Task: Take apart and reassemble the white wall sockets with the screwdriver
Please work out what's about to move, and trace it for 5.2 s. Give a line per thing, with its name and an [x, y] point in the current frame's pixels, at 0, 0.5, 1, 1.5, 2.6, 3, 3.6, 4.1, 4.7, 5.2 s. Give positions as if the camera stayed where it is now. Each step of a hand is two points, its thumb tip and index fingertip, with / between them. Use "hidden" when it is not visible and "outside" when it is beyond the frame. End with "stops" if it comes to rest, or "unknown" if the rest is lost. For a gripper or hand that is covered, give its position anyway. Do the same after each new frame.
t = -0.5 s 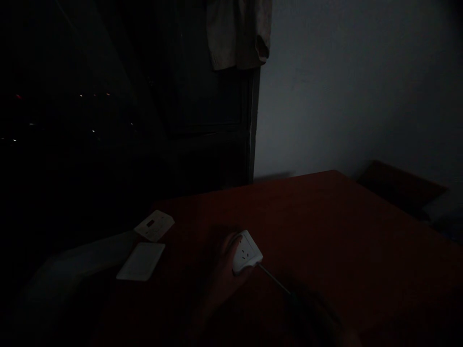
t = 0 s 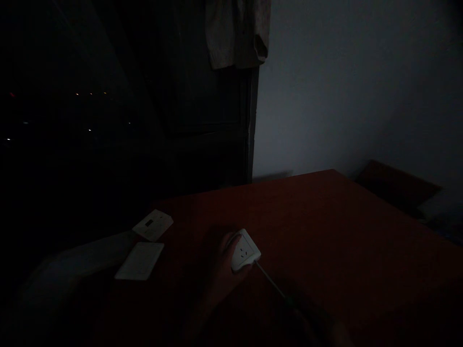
green-handled screwdriver: [287, 300] [287, 291] [288, 283] [277, 256] [293, 250] [289, 241] [281, 236] [271, 233] [266, 228] [265, 227]
white wall socket body: [245, 251] [245, 254] [249, 256] [249, 257] [250, 261] stops
white socket cover frame: [245, 250] [245, 251] [246, 251] [220, 230] stops
left hand: [245, 265]/[242, 236] [247, 267]/[244, 237] [250, 268]/[244, 233] [222, 241]/[221, 216] [251, 278]/[249, 242] [250, 279]/[250, 244] [250, 280]/[251, 245] [252, 280]/[251, 244] stops

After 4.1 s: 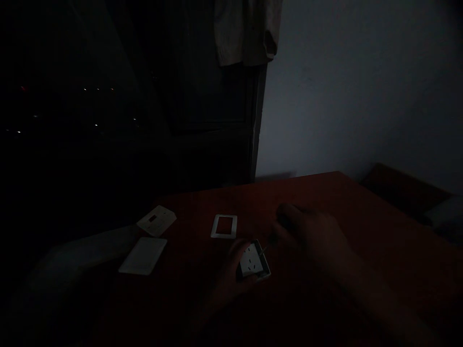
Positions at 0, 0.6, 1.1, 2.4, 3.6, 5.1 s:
green-handled screwdriver: [276, 233] [271, 228] stops
right hand: [272, 223]/[281, 223] [273, 222]/[264, 207] [274, 229]/[258, 212] [271, 227]/[260, 208] [274, 230]/[258, 209] [272, 227]/[256, 209]

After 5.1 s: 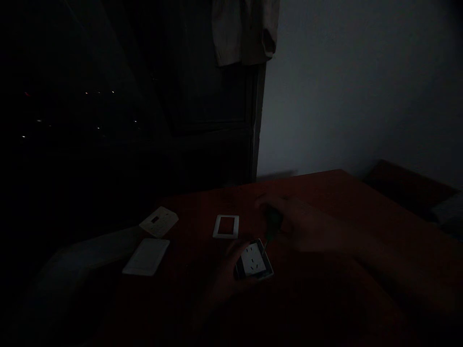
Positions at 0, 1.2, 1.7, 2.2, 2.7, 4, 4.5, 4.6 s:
green-handled screwdriver: [271, 227] [273, 226] [274, 227] [276, 231] [301, 227] [302, 247] stops
left hand: [258, 281]/[252, 242] [256, 281]/[251, 243] [258, 281]/[251, 242] [258, 281]/[252, 243] [263, 262]/[269, 256] [262, 255]/[268, 257] [219, 252]/[224, 250] [204, 254]/[209, 252]
right hand: [274, 227]/[258, 209] [277, 228]/[267, 214] [283, 233]/[263, 209] [290, 240]/[268, 223] [312, 216]/[309, 210] [315, 235]/[310, 232] stops

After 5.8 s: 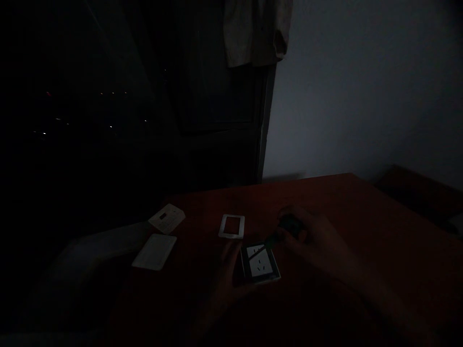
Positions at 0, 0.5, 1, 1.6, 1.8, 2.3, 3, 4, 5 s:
green-handled screwdriver: [275, 238] [264, 238] [261, 238] [263, 237] [261, 237] [260, 236] [257, 234] stops
left hand: [253, 286]/[242, 243] [258, 284]/[245, 242] [259, 287]/[246, 244] [245, 289]/[235, 245] [256, 288]/[244, 242] [262, 285]/[248, 240] [261, 286]/[246, 242] [261, 284]/[248, 241] [262, 278]/[249, 241]
right hand: [283, 232]/[278, 221] [253, 232]/[264, 229] [255, 232]/[257, 223] [258, 232]/[261, 223] [255, 232]/[258, 223] [251, 229]/[256, 221] [254, 229]/[249, 218] [256, 238]/[245, 218] [258, 238]/[244, 215]

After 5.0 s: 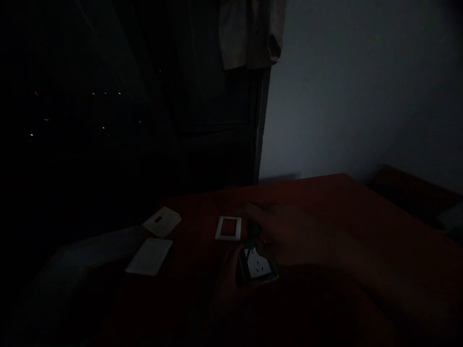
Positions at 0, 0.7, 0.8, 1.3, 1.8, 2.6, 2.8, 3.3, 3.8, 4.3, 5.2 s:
right hand: [254, 240]/[240, 217] [254, 243]/[237, 222] [250, 243]/[238, 222] [251, 228]/[247, 216] [250, 238]/[241, 222] [253, 238]/[244, 226] [251, 240]/[246, 223] [249, 238]/[249, 226] [248, 236]/[245, 224] [258, 247]/[238, 227] [261, 251]/[239, 234]

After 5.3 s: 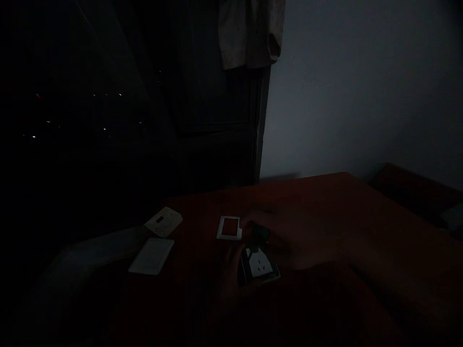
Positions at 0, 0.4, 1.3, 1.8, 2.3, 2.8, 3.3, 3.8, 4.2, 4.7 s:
green-handled screwdriver: [257, 239] [257, 239] [271, 227] [294, 239] [296, 249] stops
left hand: [259, 280]/[247, 243] [259, 281]/[246, 244] [259, 283]/[246, 244] [246, 266]/[252, 265] [248, 259]/[254, 265] [248, 263]/[253, 265] [246, 266]/[248, 264] [246, 264]/[254, 264] [245, 259]/[250, 256] [251, 258]/[248, 261]
right hand: [262, 252]/[246, 235] [261, 248]/[246, 227] [285, 223]/[277, 216] [307, 231]/[306, 233] [310, 240]/[307, 238] [308, 243]/[304, 240] [308, 243]/[304, 240] [310, 242]/[306, 241] stops

